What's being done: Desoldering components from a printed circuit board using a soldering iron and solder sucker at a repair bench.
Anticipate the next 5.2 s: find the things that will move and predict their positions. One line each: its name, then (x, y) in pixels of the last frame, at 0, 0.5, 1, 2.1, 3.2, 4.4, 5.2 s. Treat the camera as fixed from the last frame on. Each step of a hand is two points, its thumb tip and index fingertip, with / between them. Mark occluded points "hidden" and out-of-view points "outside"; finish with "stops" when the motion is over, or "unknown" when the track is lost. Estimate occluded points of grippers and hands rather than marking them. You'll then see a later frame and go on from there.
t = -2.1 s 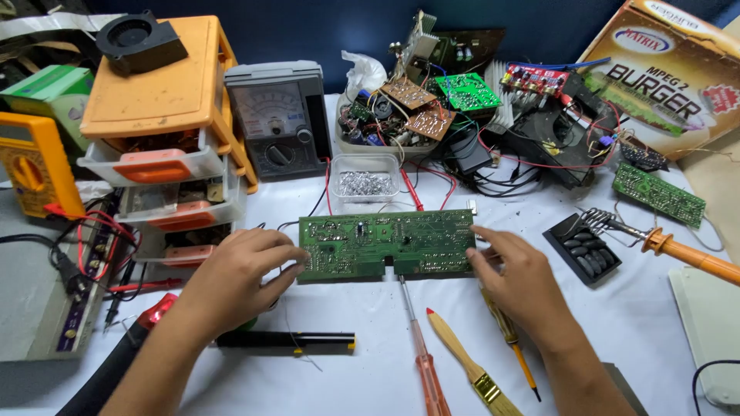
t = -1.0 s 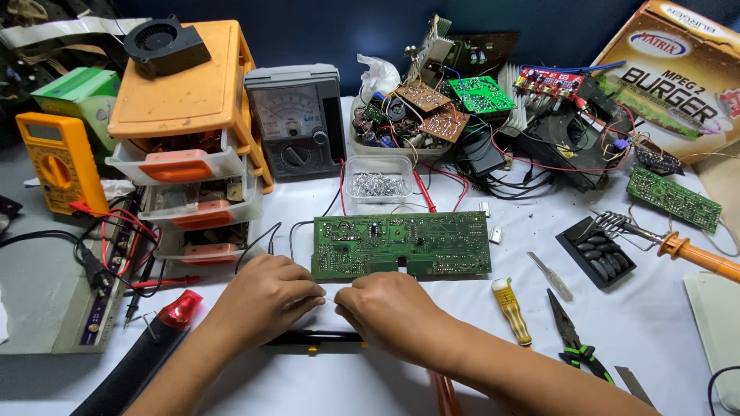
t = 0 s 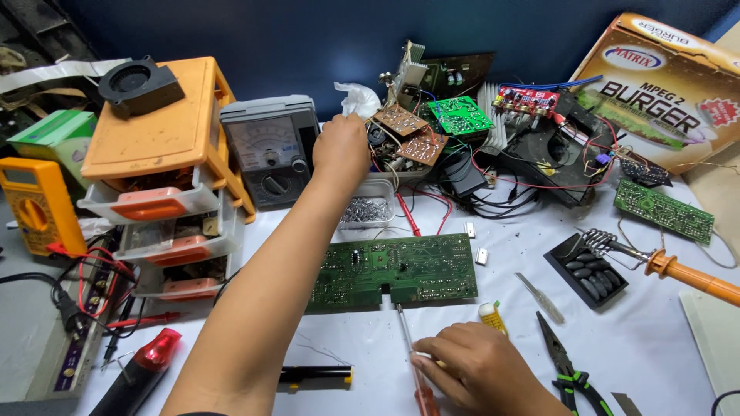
tiny circuit module with red wire: hidden hidden (360, 131) (370, 234) (386, 249) (392, 260) (389, 252)
left hand: (350, 147)/(353, 134) (345, 144)/(354, 134) (343, 127)/(355, 128) (368, 243)/(369, 207) (378, 259)/(383, 240) (379, 267)/(386, 255) (379, 258)/(383, 238)
right hand: (416, 359)/(416, 353) (418, 360)/(416, 348) (418, 361)/(414, 344) (393, 257)/(402, 210) (397, 262)/(396, 245) (400, 264)/(398, 250) (403, 267)/(399, 240)

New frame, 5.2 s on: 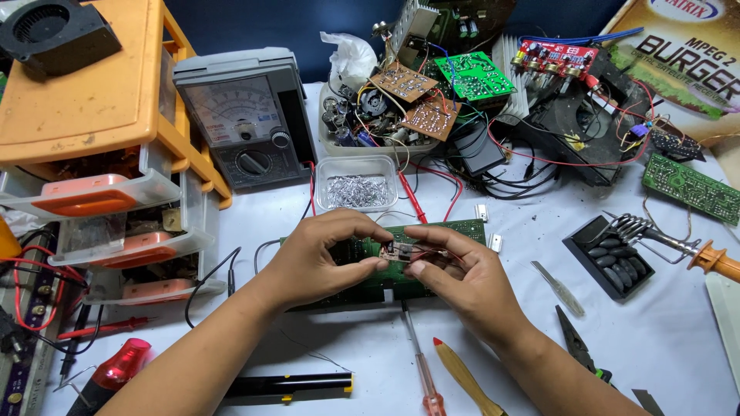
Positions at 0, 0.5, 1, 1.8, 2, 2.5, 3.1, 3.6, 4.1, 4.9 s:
left hand: (385, 260)/(390, 237) (381, 251)/(383, 252) (379, 247)/(379, 258) (383, 262)/(390, 248) (383, 263)/(390, 248) (382, 265)/(387, 237) (380, 261)/(385, 236) (381, 261)/(386, 234) (380, 259)/(385, 239) (376, 252)/(380, 232)
right hand: (412, 267)/(407, 234) (415, 255)/(406, 248) (415, 259)/(405, 251) (420, 254)/(411, 242) (421, 257)/(411, 241) (417, 264)/(414, 241) (413, 275)/(412, 252) (416, 265)/(412, 242) (417, 262)/(411, 240) (428, 247)/(415, 234)

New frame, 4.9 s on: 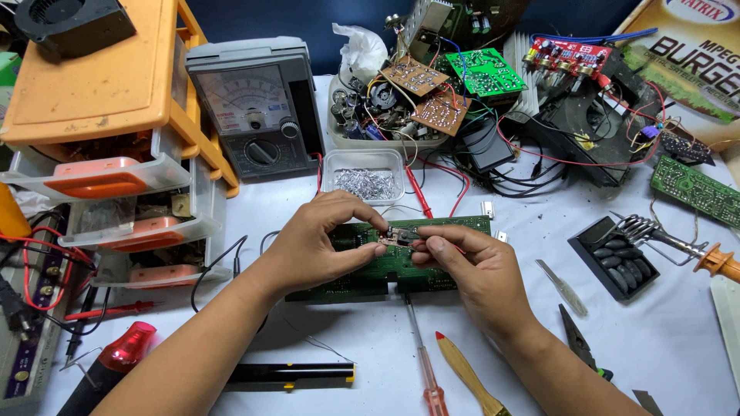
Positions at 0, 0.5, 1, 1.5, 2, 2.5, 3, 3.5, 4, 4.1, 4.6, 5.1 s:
left hand: (382, 244)/(387, 224) (383, 251)/(395, 230) (395, 258)/(401, 240) (342, 144)/(359, 146) (346, 135)/(361, 132) (341, 183)/(309, 203) (246, 304)/(296, 268) (251, 331)/(296, 294) (296, 266)/(320, 227) (306, 270)/(321, 218) (329, 306)/(328, 219) (327, 301)/(325, 217)
right hand: (434, 241)/(421, 228) (425, 246)/(412, 234) (435, 258)/(421, 237) (401, 366)/(394, 327) (416, 361)/(405, 341) (416, 361)/(407, 352) (409, 352)/(430, 349) (483, 308)/(476, 273) (496, 287)/(496, 256) (497, 278)/(501, 249) (492, 282)/(493, 248) (493, 280)/(495, 247)

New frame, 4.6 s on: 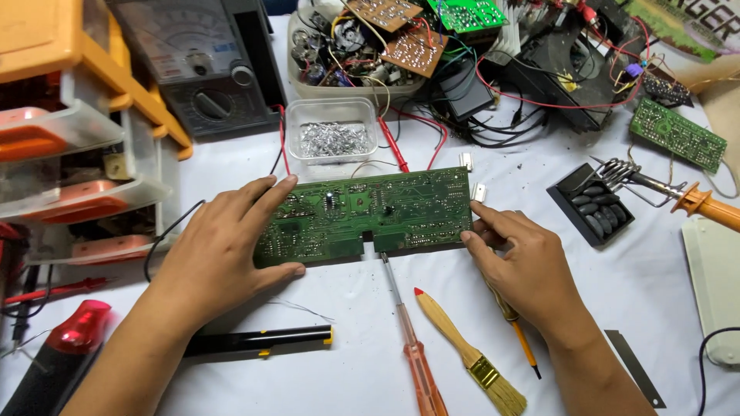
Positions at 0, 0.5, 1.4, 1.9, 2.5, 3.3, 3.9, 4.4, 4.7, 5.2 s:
right hand: (469, 237)/(470, 202) (470, 235)/(472, 202) (468, 237)/(469, 201) (469, 235)/(470, 203) (467, 236)/(468, 203) (469, 238)/(472, 204) (453, 241)/(473, 189) (453, 239)/(492, 179) (456, 237)/(486, 182) (461, 237)/(483, 187)

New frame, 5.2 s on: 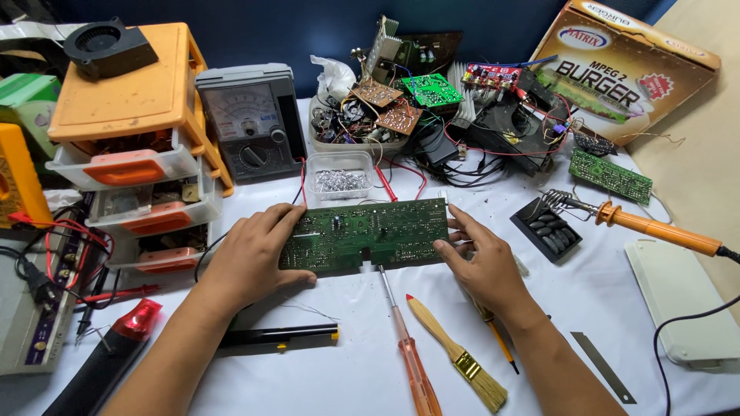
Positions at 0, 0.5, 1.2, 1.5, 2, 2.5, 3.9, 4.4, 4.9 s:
long dark green circuit board: (362, 237) (364, 236) (356, 236) (355, 232) (390, 108) (630, 29) (552, 60) (567, 79) (555, 94)
left hand: (313, 277)/(303, 206) (316, 280)/(303, 209) (313, 277)/(303, 203) (313, 272)/(301, 199) (310, 260)/(280, 190) (306, 256)/(295, 193) (307, 259)/(309, 238) stops
right hand: (439, 245)/(454, 209) (438, 245)/(449, 210) (370, 271)/(363, 200) (357, 275)/(337, 198) (425, 181)/(405, 80) (613, 78)/(661, 25) (565, 119)/(600, 49) (572, 132)/(611, 74) (612, 74)/(625, 35)

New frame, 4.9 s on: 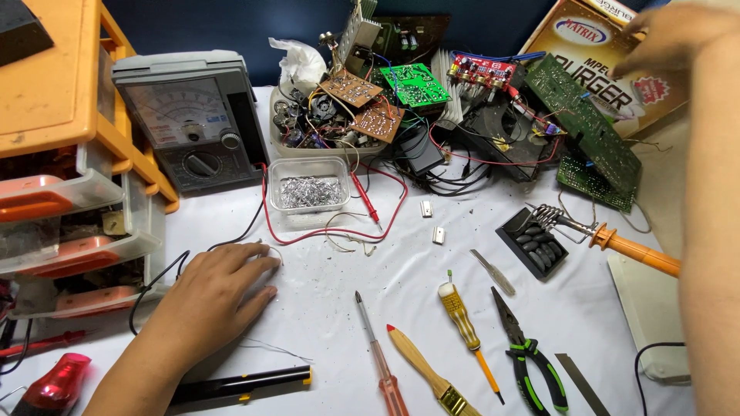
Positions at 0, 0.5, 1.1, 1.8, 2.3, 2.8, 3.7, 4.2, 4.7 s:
small bright green circuit board: (414, 84) (414, 84) (411, 83) (410, 82) (424, 79) (443, 38) (460, 33) (441, 23) (346, 195)
right hand: (609, 74)/(625, 29) outside/(488, 9) (400, 91)/(430, 82) (391, 96)/(442, 103) (402, 85)/(437, 80) (449, 29)/(447, 44) (467, 21)/(463, 46) (435, 35)/(468, 25) (351, 231)/(370, 173)

